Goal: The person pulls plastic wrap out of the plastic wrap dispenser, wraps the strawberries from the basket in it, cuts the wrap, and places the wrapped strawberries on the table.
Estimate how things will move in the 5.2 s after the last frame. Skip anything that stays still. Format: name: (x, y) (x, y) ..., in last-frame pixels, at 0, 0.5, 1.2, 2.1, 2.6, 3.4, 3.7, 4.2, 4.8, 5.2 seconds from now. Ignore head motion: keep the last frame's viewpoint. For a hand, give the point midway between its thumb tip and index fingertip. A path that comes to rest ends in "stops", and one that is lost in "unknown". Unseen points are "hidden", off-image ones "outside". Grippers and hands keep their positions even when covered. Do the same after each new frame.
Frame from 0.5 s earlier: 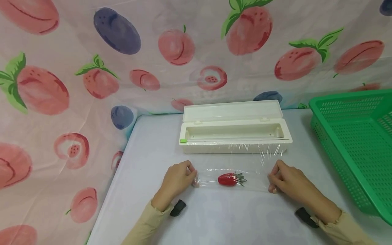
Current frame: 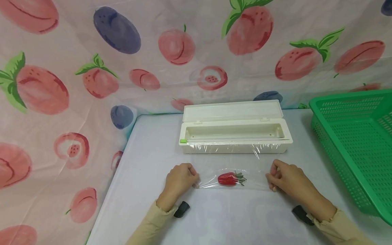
red strawberry: (228, 179) (228, 178) (228, 178) (229, 176) (228, 176) (228, 174) (228, 169) (228, 165) stops
clear plastic wrap sheet: (233, 174) (233, 174) (232, 173) (233, 173) (233, 173) (234, 171) (233, 167) (233, 164) stops
left hand: (197, 177) (196, 176) (195, 175) (203, 183) (201, 180) (199, 178) (199, 173) (199, 170) (199, 167) (198, 164)
right hand: (270, 176) (269, 177) (271, 178) (267, 185) (267, 182) (269, 168) (270, 163) (269, 159) (270, 158) (271, 157)

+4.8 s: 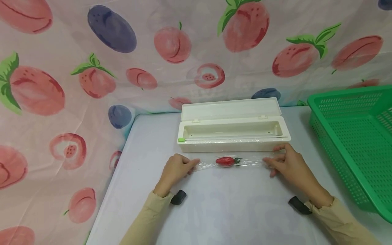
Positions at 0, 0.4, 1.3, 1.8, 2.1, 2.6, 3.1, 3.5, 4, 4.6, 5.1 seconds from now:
clear plastic wrap sheet: (232, 161) (231, 161) (231, 162) (231, 162) (230, 161) (248, 163) stops
left hand: (197, 167) (196, 163) (197, 165) (198, 164) (195, 161) (184, 147) (186, 138) stops
right hand: (268, 156) (270, 155) (267, 160) (267, 158) (272, 157) (270, 150) (247, 147) (229, 145) (206, 143) (184, 141) (181, 140)

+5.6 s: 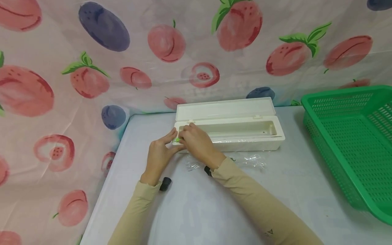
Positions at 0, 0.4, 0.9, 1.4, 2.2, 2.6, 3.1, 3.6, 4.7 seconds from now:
green slide cutter: (178, 140) (181, 139) (193, 139) (219, 137) (250, 136) (253, 137) (271, 136) (279, 136) (278, 137)
right hand: (181, 140) (185, 141) (195, 140) (220, 139) (252, 138) (256, 138) (274, 138) (281, 136) (277, 139)

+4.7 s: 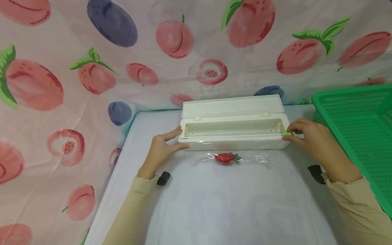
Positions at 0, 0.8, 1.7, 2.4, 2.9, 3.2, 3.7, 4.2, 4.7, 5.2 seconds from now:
red strawberry: (225, 158) (225, 161) (229, 162) (229, 163) (228, 162) (226, 164) (226, 170) (227, 177) stops
clear plastic wrap sheet: (232, 158) (232, 160) (235, 161) (231, 160) (229, 161) (228, 163) (227, 170) (229, 177) stops
left hand: (186, 137) (217, 161) (229, 170) (229, 168) (228, 165) (228, 167) (228, 171) (229, 178) stops
right hand: (286, 136) (285, 138) (285, 138) (236, 166) (231, 162) (230, 163) (230, 173) (231, 175) stops

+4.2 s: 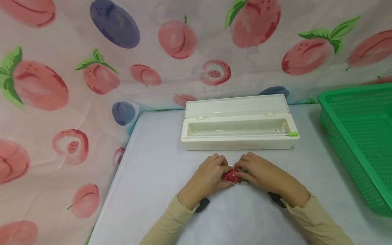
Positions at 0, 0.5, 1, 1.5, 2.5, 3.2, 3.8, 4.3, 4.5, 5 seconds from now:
red strawberry: (232, 176) (232, 175) (232, 174) (232, 172) (231, 172) (232, 172) (232, 177) (234, 174) (233, 172) (235, 168)
right hand: (236, 173) (237, 177) (236, 176) (235, 174) (236, 176) (240, 172) (239, 170) (237, 158) (235, 153) (238, 156)

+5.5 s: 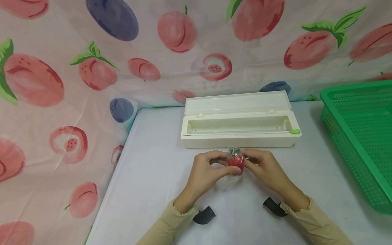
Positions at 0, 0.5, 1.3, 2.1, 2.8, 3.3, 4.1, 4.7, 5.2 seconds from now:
red strawberry: (236, 163) (237, 164) (230, 158) (229, 156) (229, 157) (229, 159) (229, 159) (232, 157) (233, 156)
clear plastic wrap sheet: (234, 167) (235, 166) (229, 160) (228, 161) (229, 160) (228, 161) (228, 158) (231, 155) (233, 155)
left hand: (238, 165) (237, 159) (232, 156) (228, 152) (229, 151) (228, 151) (231, 156) stops
right hand: (238, 159) (237, 161) (236, 155) (233, 160) (228, 171) (231, 172) (236, 154) (237, 154) (239, 152)

